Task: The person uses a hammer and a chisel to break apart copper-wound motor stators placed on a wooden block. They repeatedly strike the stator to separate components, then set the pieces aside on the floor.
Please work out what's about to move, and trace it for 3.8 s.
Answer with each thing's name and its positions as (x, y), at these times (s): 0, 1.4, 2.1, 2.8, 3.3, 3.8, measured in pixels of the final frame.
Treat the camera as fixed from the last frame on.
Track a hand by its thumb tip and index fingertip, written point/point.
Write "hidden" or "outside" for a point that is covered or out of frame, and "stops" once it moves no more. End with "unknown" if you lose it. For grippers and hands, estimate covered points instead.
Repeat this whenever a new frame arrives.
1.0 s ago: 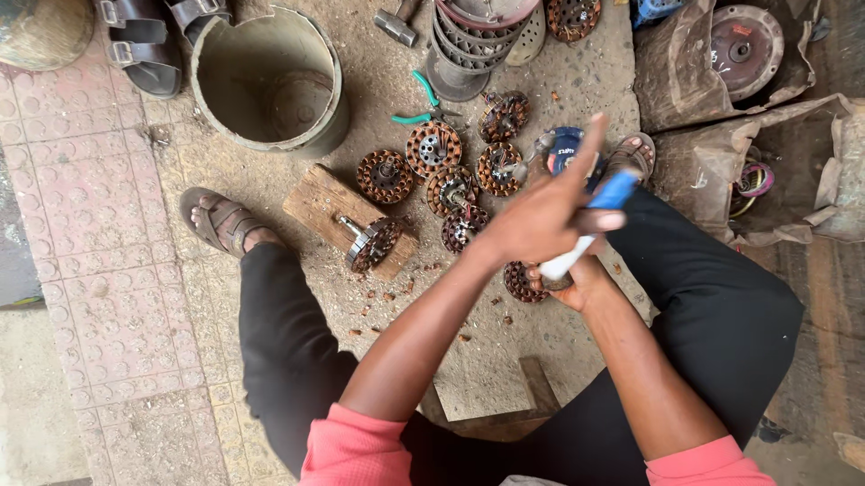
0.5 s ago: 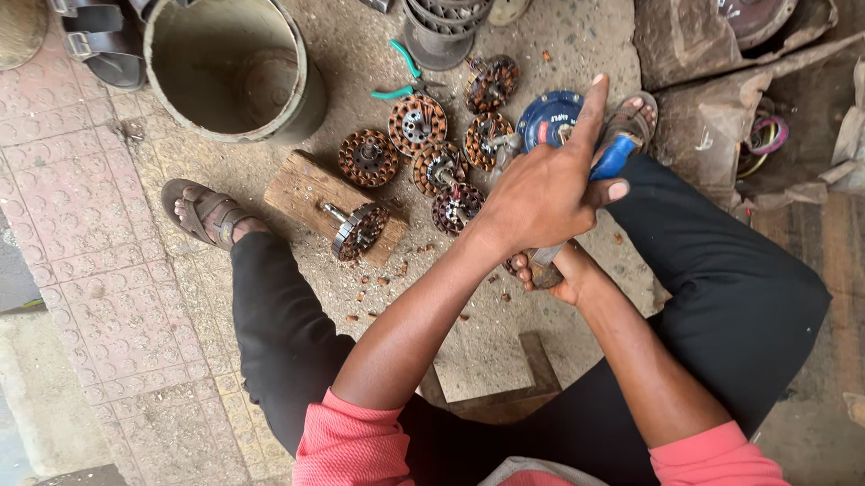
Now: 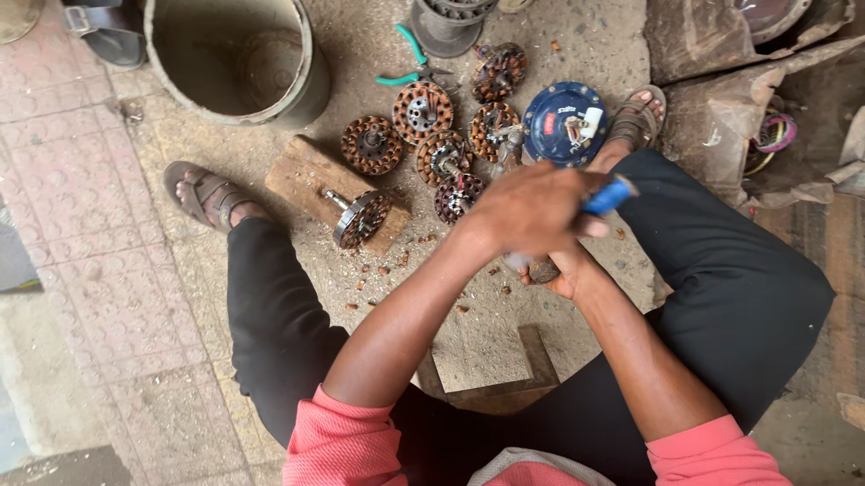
wooden-handled ball-peen hammer: (539, 265) (527, 219) (518, 229) (583, 150) (468, 224) (462, 237)
blue-handled metal chisel: (589, 211) (341, 195) (356, 194) (370, 200) (383, 198) (363, 202)
left hand: (595, 230)/(591, 196) (356, 193)/(355, 199) (364, 194)/(366, 196) (367, 201)/(372, 213) (365, 197)/(376, 213) (378, 219)/(371, 201)
right hand: (525, 226)/(517, 239) (526, 230)/(528, 236) (523, 239)/(524, 247) (592, 220)/(567, 216) (487, 276)/(483, 274) (465, 263)/(469, 264)

